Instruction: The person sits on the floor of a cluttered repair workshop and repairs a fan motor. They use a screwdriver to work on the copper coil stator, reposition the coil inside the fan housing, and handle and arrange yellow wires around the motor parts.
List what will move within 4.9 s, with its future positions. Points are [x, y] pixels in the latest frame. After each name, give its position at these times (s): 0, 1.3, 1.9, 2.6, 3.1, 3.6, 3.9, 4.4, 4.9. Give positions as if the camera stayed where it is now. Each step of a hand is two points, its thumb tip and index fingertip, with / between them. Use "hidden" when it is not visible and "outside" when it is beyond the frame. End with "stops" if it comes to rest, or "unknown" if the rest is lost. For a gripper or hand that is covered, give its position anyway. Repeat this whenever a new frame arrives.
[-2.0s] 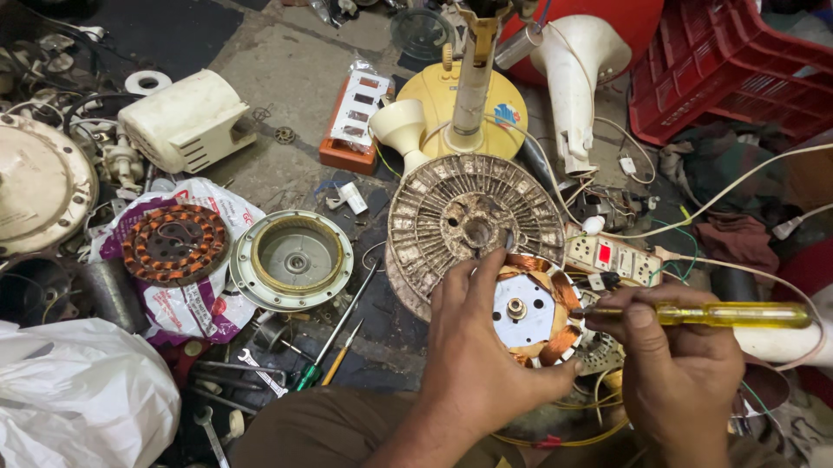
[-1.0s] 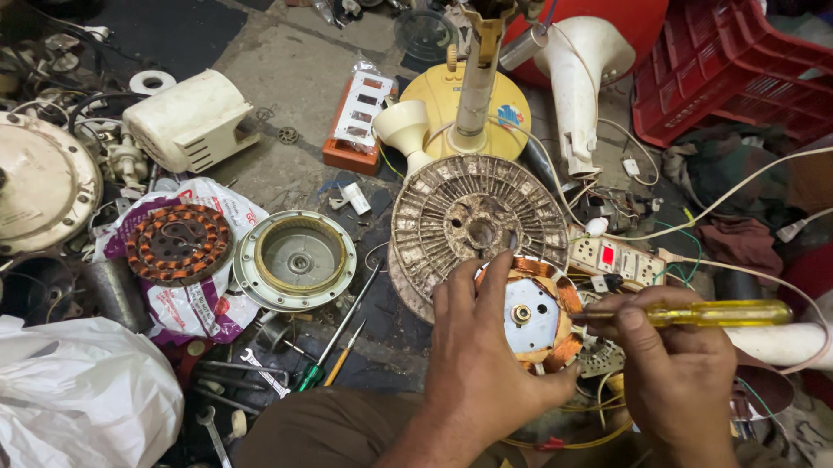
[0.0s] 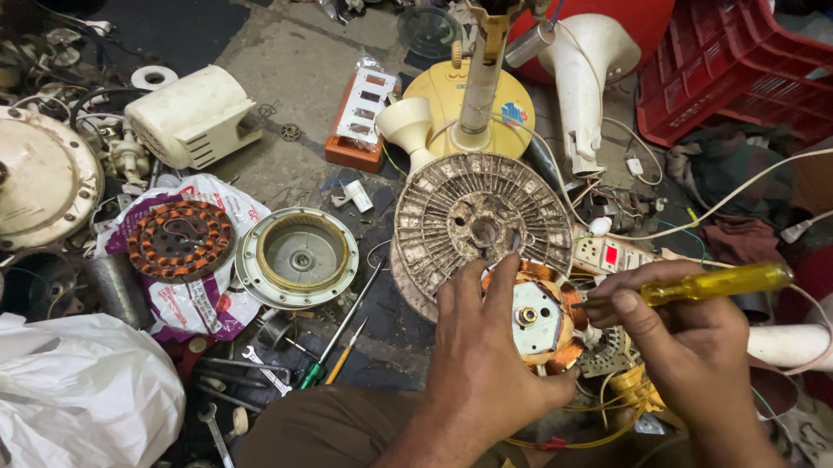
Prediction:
copper coil stator with silver center plate: [528, 317] [533, 324] [533, 325] [534, 326] [538, 326] [534, 324] [537, 327] stops
yellow-handled screwdriver: [679, 290] [662, 271] [658, 273] [659, 273] [694, 278] [691, 295] [691, 301] [775, 316] [626, 389]
left hand: [564, 379]/[503, 257] [568, 386]/[511, 262] [569, 388]/[515, 264] [568, 389]/[516, 263] [579, 399]/[520, 261] [570, 391]/[518, 256] [573, 397]/[521, 260] [584, 416]/[535, 262] [569, 405]/[530, 263]
right hand: [624, 298]/[622, 287] [623, 297]/[617, 285] [627, 298]/[619, 291] [622, 298]/[615, 292] [658, 294]/[650, 283] [631, 317]/[637, 305] [640, 325]/[640, 309] [694, 336]/[685, 319] [637, 407]/[593, 341]

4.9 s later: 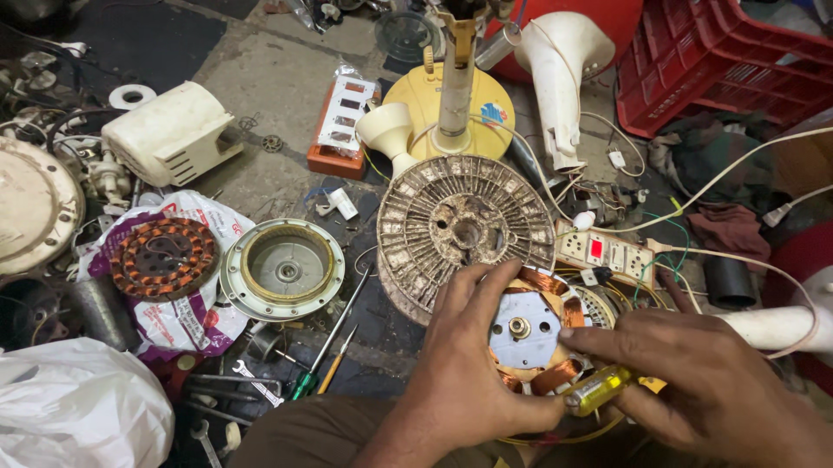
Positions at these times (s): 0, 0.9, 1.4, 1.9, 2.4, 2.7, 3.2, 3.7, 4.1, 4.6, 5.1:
yellow-handled screwdriver: [612, 381] [711, 339] [689, 389] [688, 384] [693, 353] [694, 351] [617, 414] [618, 416] [625, 424] [671, 398] [693, 361]
left hand: [553, 401]/[509, 262] [556, 396]/[502, 260] [555, 387]/[503, 258] [553, 385]/[503, 261] [561, 392]/[510, 266] [567, 394]/[512, 263] [554, 396]/[509, 263] [553, 394]/[507, 261] [554, 400]/[508, 264] [559, 377]/[507, 259] [560, 379]/[506, 260]
right hand: [623, 398]/[577, 335] [661, 329]/[666, 322] [618, 346]/[645, 344] [608, 335]/[626, 342] [628, 327]/[631, 335] [626, 330]/[634, 336] [583, 375]/[590, 369] [595, 382]/[597, 370] [585, 400]/[586, 367] [610, 346]/[630, 357] [628, 334]/[634, 343]

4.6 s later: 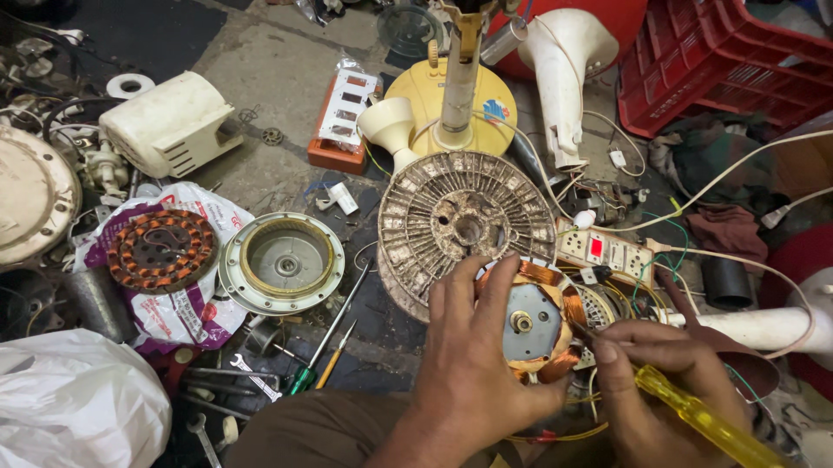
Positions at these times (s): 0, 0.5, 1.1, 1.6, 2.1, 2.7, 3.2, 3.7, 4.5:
yellow-handled screwdriver: [670, 396] [693, 360] [695, 362] [691, 355] [691, 381] [664, 399] [660, 397] [622, 409] [680, 386]
right hand: [610, 344]/[630, 355] [629, 332]/[634, 341] [631, 334]/[643, 335] [619, 334]/[635, 330] [616, 344]/[637, 348] [598, 345]/[624, 356] [592, 346]/[618, 353] [578, 373]/[611, 358] [613, 346]/[639, 352]

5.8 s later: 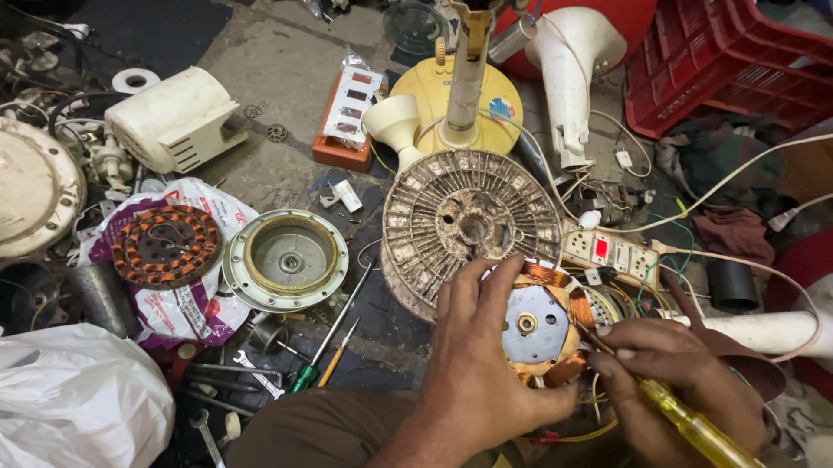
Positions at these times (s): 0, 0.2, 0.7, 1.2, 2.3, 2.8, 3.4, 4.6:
yellow-handled screwdriver: [666, 403] [656, 408] [725, 387] [700, 398] [694, 396] [667, 400] [689, 394] [707, 355]
right hand: [598, 360]/[636, 353] [603, 370]/[637, 361] [646, 357]/[666, 351] [625, 354]/[650, 356] [615, 359]/[644, 354] [601, 352]/[635, 351] [613, 359]/[640, 355] [632, 340]/[646, 336]

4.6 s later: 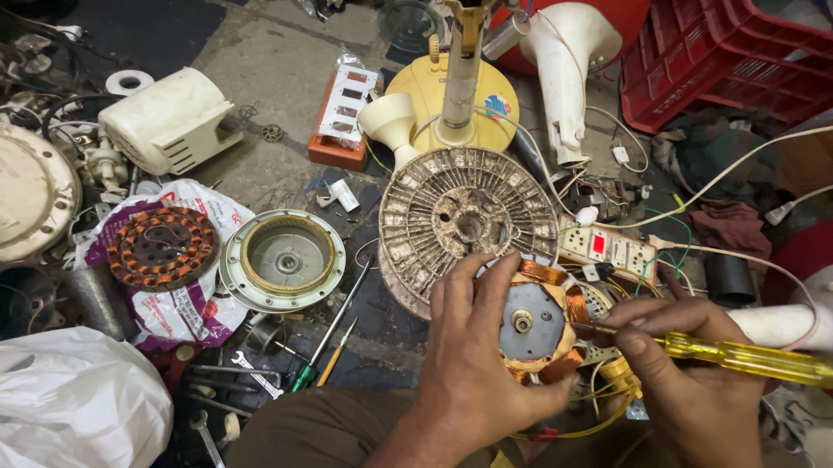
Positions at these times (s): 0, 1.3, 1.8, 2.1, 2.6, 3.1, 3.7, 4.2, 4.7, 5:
yellow-handled screwdriver: [703, 350] [683, 386] [634, 412] [679, 397] [698, 357] [696, 335] [709, 327] [622, 384] [775, 290] [753, 308]
left hand: [565, 378]/[509, 254] [566, 373]/[502, 253] [567, 372]/[501, 251] [569, 377]/[503, 252] [567, 377]/[504, 253] [565, 377]/[510, 255] [568, 390]/[510, 257] [563, 393]/[515, 258] [576, 395]/[514, 259] [583, 402]/[521, 266]
right hand: [628, 335]/[643, 331] [614, 353]/[639, 349] [591, 361]/[623, 354] [619, 350]/[657, 351] [622, 340]/[643, 330] [619, 344]/[630, 330] [644, 325]/[620, 294] [649, 390]/[578, 337] [793, 270]/[720, 289] [729, 309]/[712, 294]

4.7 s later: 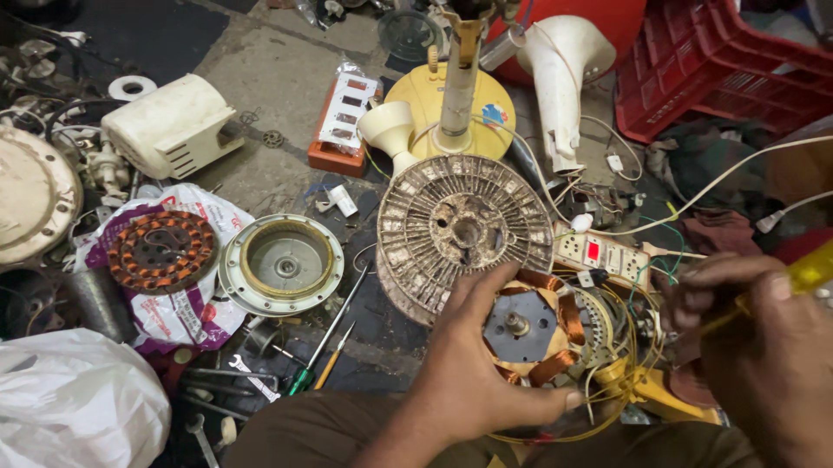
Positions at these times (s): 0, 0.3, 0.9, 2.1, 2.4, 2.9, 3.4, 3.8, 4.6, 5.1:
copper coil stator with silver center plate: [522, 326] [525, 331] [517, 322] [519, 326] [523, 326] [514, 317] [513, 316] stops
yellow-handled screwdriver: [761, 296] [741, 314] [686, 360] [691, 350] [720, 344] [614, 359] [592, 342] [593, 328] [679, 323] [663, 317]
left hand: [569, 398]/[509, 265] [575, 405]/[516, 272] [559, 379]/[494, 257] [567, 389]/[497, 264] [559, 374]/[500, 262] [535, 356]/[504, 270] [522, 358]/[508, 271] [528, 363]/[502, 265] [555, 370]/[481, 256] [555, 372]/[484, 253]
right hand: [778, 277]/[709, 296] [718, 315]/[702, 301] [658, 353]/[658, 335] [649, 335]/[649, 334] [673, 331]/[667, 319] [561, 353]/[569, 329] [553, 337]/[556, 327] [558, 337]/[561, 330] [659, 320]/[648, 301] [662, 314]/[644, 295]

